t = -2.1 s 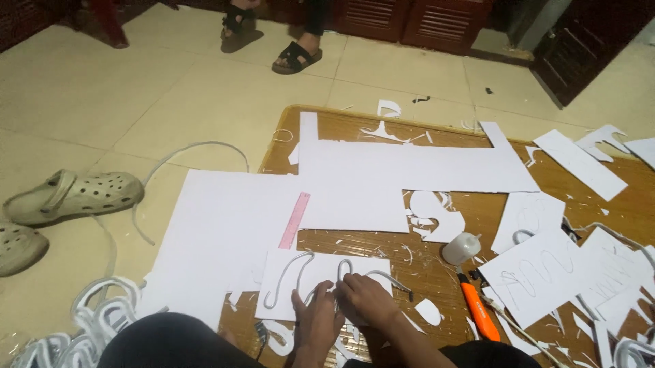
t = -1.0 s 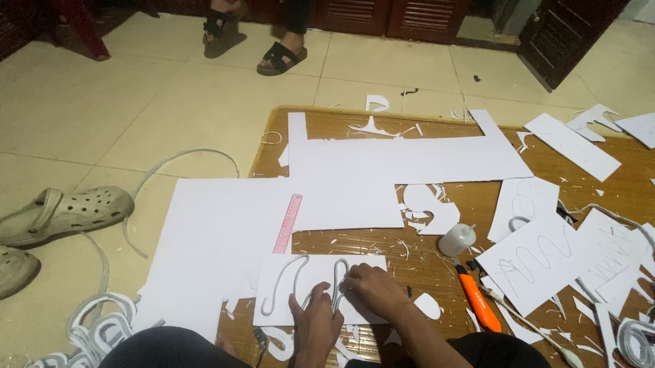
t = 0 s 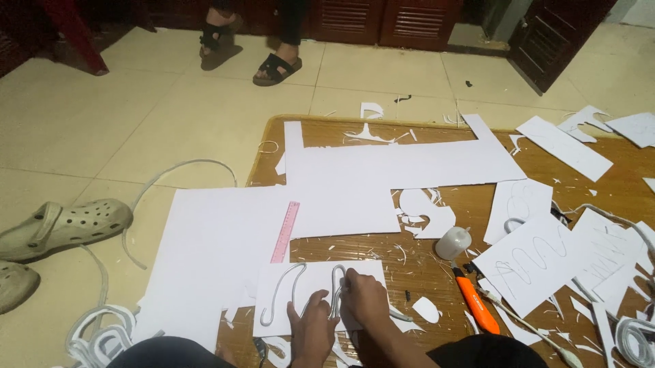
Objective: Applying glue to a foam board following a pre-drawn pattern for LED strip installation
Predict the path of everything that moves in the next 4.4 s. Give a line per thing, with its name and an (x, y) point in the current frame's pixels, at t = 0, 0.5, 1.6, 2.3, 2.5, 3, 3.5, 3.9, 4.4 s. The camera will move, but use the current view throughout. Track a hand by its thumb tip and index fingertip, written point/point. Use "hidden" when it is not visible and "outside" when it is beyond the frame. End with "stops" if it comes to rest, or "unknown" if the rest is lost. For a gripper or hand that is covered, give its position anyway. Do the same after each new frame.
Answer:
grey flexible LED strip: (337, 287) (336, 288) (338, 289) (338, 289) (337, 291) (338, 289) (338, 287) (339, 289) (334, 304)
right hand: (347, 288)/(349, 287) (355, 287)/(354, 290) (357, 297)/(359, 296) (355, 290)/(356, 298) (359, 306)/(355, 302) (357, 320)/(355, 302) (361, 314)/(357, 294) (365, 312)/(364, 294) (421, 292)/(434, 285)

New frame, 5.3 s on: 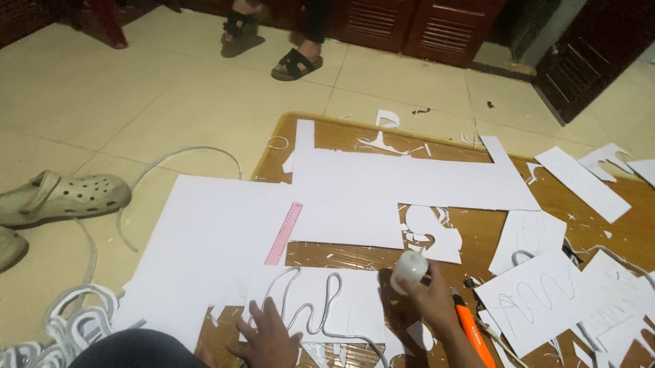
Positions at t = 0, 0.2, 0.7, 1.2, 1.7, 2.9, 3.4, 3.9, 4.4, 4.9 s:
translucent glue bottle: (408, 271) (389, 285) (357, 295) (346, 318) (335, 317) (327, 310) (323, 306) (327, 303) stops
small foam board with lettering pattern: (315, 305) (318, 300) (325, 279) (322, 283) stops
left hand: (297, 333)/(268, 301) (280, 320)/(277, 298) (292, 275)/(282, 253) (288, 307)/(298, 252) (302, 314)/(306, 262) stops
right hand: (400, 285)/(416, 263) (379, 301)/(395, 265) (350, 315)/(360, 287) (346, 334)/(351, 313) (329, 326)/(342, 313) (329, 322)/(341, 300) (328, 317)/(340, 297) (331, 315)/(343, 297) stops

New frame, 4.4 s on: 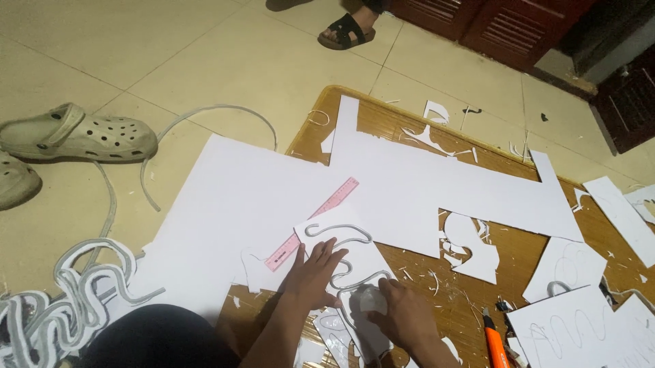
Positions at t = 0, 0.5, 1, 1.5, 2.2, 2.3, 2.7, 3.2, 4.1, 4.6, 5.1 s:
translucent glue bottle: (367, 304) (366, 302) (396, 302) (469, 297) (463, 303) stops
left hand: (336, 308)/(343, 250) (336, 306)/(342, 249) (336, 307)/(343, 250) (336, 304)/(341, 291) (337, 309)/(342, 298) (341, 308)/(345, 295) (341, 301)/(342, 292) (337, 303)/(342, 283) (339, 300)/(337, 287) stops
right hand: (370, 318)/(382, 299) (369, 316)/(382, 294) (393, 311)/(409, 290) (456, 300)/(485, 291) (349, 327)/(352, 304) (351, 320)/(352, 299) (364, 301)/(361, 292) (361, 300)/(361, 289) (370, 302)/(361, 289) (374, 300)/(357, 290) (367, 288)/(363, 292)

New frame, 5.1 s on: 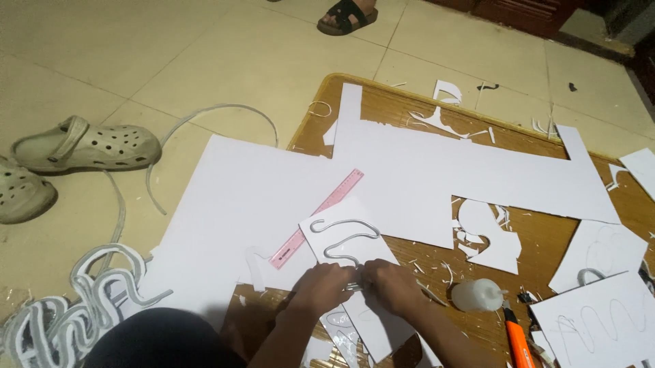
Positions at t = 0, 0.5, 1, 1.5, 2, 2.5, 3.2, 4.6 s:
grey flexible LED strip: (356, 280) (354, 279) (353, 278) (355, 277) (355, 276) (355, 275) (356, 276) (374, 280)
left hand: (340, 292)/(344, 284) (335, 289)/(343, 287) (336, 290)/(342, 283) (343, 289)/(343, 283) (342, 291)/(341, 283) (349, 294)/(345, 284) (355, 300)/(349, 254) (363, 294)/(357, 270)
right hand: (372, 283)/(368, 287) (367, 278)/(365, 286) (371, 281)/(358, 281) (371, 281)/(364, 281) (373, 278)/(366, 278) (369, 280)/(368, 280) (372, 285)/(370, 284) (370, 292)/(400, 267)

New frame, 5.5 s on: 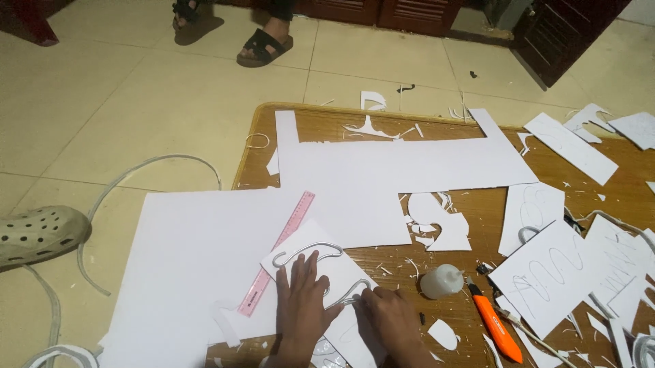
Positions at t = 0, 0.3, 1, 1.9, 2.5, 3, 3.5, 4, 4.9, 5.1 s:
translucent glue bottle: (441, 281) (441, 281) (441, 281) (390, 314) (382, 319) (382, 318) (377, 311) (373, 308) (390, 308) (415, 288)
small foam board with lettering pattern: (333, 292) (328, 296) (325, 297) (320, 292) (319, 289) (319, 290) (320, 287) stops
left hand: (339, 307)/(323, 291) (341, 307)/(321, 290) (340, 307)/(327, 310) (342, 303)/(331, 305) (342, 300)/(333, 302) (342, 302)/(334, 303) (342, 300)/(333, 300) stops
right hand: (362, 303)/(368, 300) (359, 309)/(361, 307) (385, 293)/(394, 295) (380, 330)/(401, 303) (379, 336)/(392, 307) (378, 333)/(391, 306) (372, 322)/(386, 300) (369, 321)/(379, 297) (382, 321)/(399, 298) (410, 305)/(426, 276)

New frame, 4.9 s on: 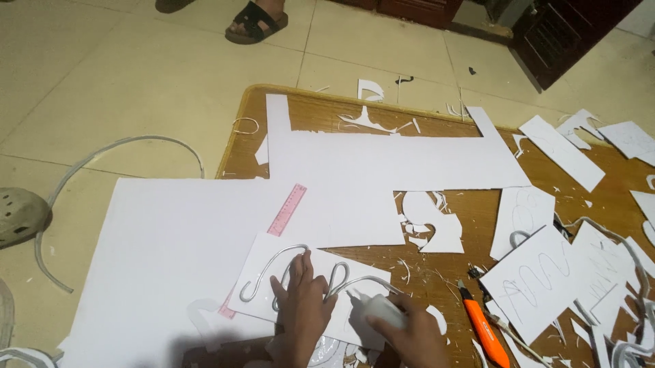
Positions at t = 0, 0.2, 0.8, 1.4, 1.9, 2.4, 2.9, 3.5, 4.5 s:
translucent glue bottle: (382, 312) (409, 293) (437, 268) stops
right hand: (373, 325)/(391, 301) (403, 310)/(420, 280) (419, 292)/(449, 293) (354, 291)/(357, 289) (357, 296)/(356, 299) (355, 293)/(355, 300) (356, 294)/(354, 303) (358, 300)/(356, 300) (339, 329)/(360, 309)

